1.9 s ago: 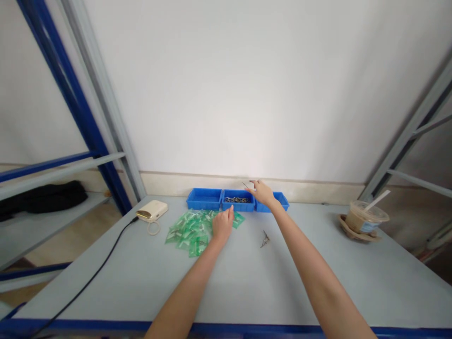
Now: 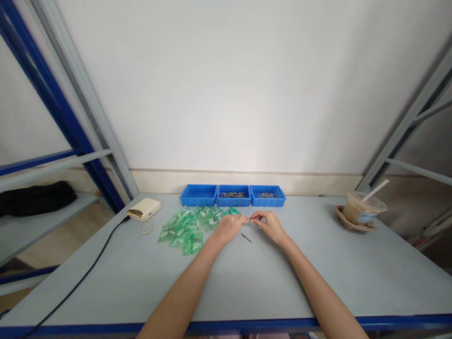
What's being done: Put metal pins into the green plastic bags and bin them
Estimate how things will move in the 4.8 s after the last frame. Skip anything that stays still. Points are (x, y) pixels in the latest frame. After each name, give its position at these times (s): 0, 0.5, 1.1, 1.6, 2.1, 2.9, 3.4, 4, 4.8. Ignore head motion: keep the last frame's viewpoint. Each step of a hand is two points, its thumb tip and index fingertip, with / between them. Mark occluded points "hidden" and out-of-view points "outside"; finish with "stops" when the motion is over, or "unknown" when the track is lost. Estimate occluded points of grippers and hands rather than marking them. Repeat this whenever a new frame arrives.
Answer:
metal pin: (249, 220) (249, 220) (243, 236) (250, 221) stops
right hand: (251, 219)/(250, 220) (253, 220)/(251, 222) (246, 234)/(247, 235) (253, 219)/(251, 219) (252, 223)/(251, 221) (254, 218)/(254, 226) (254, 219)/(251, 219) (253, 221)/(252, 223) (251, 223)/(250, 222)

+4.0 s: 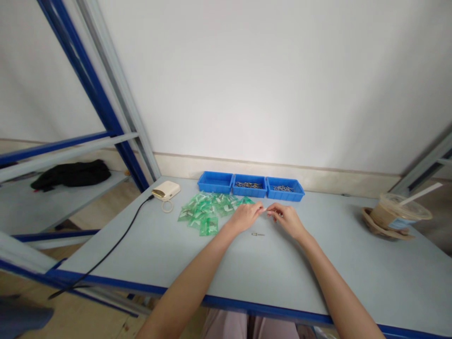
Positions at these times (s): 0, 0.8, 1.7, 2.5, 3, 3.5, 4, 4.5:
metal pin: (266, 210) (264, 210) (272, 214) (265, 208) (256, 238) (253, 231) (262, 214) (262, 207)
metal pin: (258, 234) (258, 234) (258, 234) (258, 234) (258, 234) (246, 239) (255, 228) (262, 220)
left hand: (263, 210)/(262, 210) (262, 209)/(258, 213) (255, 202)/(251, 211) (262, 215)/(260, 209) (260, 212)/(258, 213) (258, 211)/(256, 214) (258, 211)/(258, 212) (259, 209)/(260, 209)
right hand: (268, 211)/(267, 213) (266, 213)/(265, 212) (279, 218)/(280, 221) (268, 207)/(267, 210) (261, 238)/(264, 227) (250, 237)/(253, 231) (268, 216)/(267, 217) (266, 207)/(263, 206)

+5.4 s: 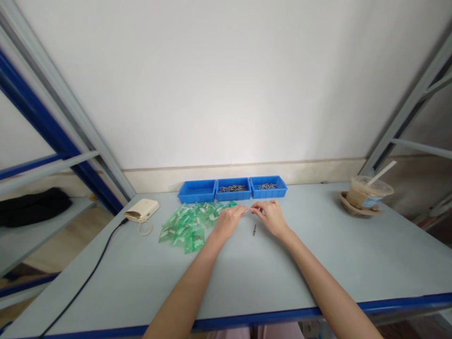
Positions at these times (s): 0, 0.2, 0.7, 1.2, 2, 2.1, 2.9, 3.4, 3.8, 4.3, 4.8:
metal pin: (249, 209) (249, 210) (249, 211) (251, 211) (244, 188) (242, 175) hidden hidden hidden hidden hidden
metal pin: (254, 230) (254, 230) (254, 230) (254, 230) (254, 230) (236, 231) (238, 212) (251, 210) (257, 207) (258, 206) (252, 208)
left hand: (243, 211)/(246, 212) (245, 213)/(247, 211) (246, 212)/(244, 215) (248, 215)/(247, 215) (249, 233)/(245, 218) (249, 232)/(244, 222) (244, 207)/(244, 217) (243, 207)/(243, 211) (243, 210)/(244, 212) (245, 211)/(245, 214) (246, 212)/(246, 215)
right hand: (251, 209)/(250, 211) (251, 208)/(251, 212) (250, 210)/(249, 212) (252, 207)/(251, 212) (248, 183)/(249, 193) (242, 174)/(243, 178) (249, 209)/(244, 205) (249, 208)/(247, 212) (250, 206)/(247, 208) (250, 207)/(249, 212) (251, 207)/(250, 215)

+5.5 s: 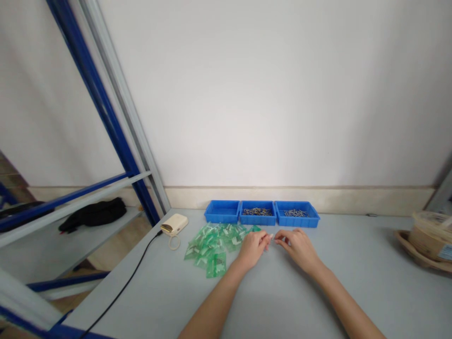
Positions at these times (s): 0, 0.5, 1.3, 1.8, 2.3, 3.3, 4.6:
metal pin: (272, 238) (273, 237) (261, 205) hidden hidden hidden hidden
small green plastic bag: (254, 229) (254, 229) (254, 229) (265, 234) (269, 234) (269, 230) (222, 212)
left hand: (271, 236)/(270, 246) (273, 238)/(271, 241) (260, 239)/(256, 230) (267, 243)/(266, 222) (263, 231)/(263, 230) (267, 231)/(264, 229) (233, 233)/(229, 223)
right hand: (275, 239)/(275, 242) (276, 238)/(275, 241) (264, 203)/(265, 206) (274, 238)/(272, 238) (272, 237)/(272, 230) (274, 231)/(275, 226) (264, 245)/(260, 243)

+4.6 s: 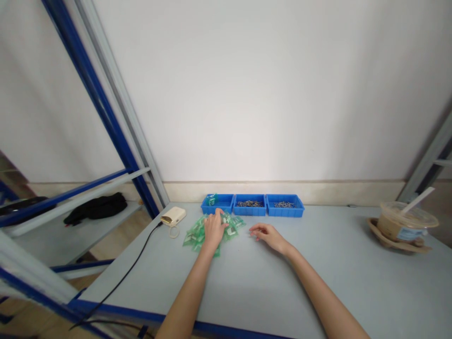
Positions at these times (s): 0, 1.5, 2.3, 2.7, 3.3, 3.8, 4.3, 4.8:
small green plastic bag: (238, 223) (250, 230) (253, 222) (253, 223) (222, 203) (218, 205) stops
small green plastic bag: hidden (239, 223) (239, 223) (239, 223) (239, 223) (240, 222) (254, 218) (257, 220)
left hand: (226, 223)/(223, 215) (215, 194)/(215, 192) (252, 224)/(251, 221) (249, 220)/(247, 217) (223, 202)/(219, 200) (244, 223)/(238, 217) (253, 217)/(254, 214) (253, 221)/(253, 218)
right hand: (253, 232)/(250, 231) (250, 230)/(248, 225) (258, 223)/(256, 221) (258, 221)/(255, 219) (254, 224)/(250, 224) (250, 240)/(245, 229) (255, 225)/(253, 218) (261, 221)/(260, 217)

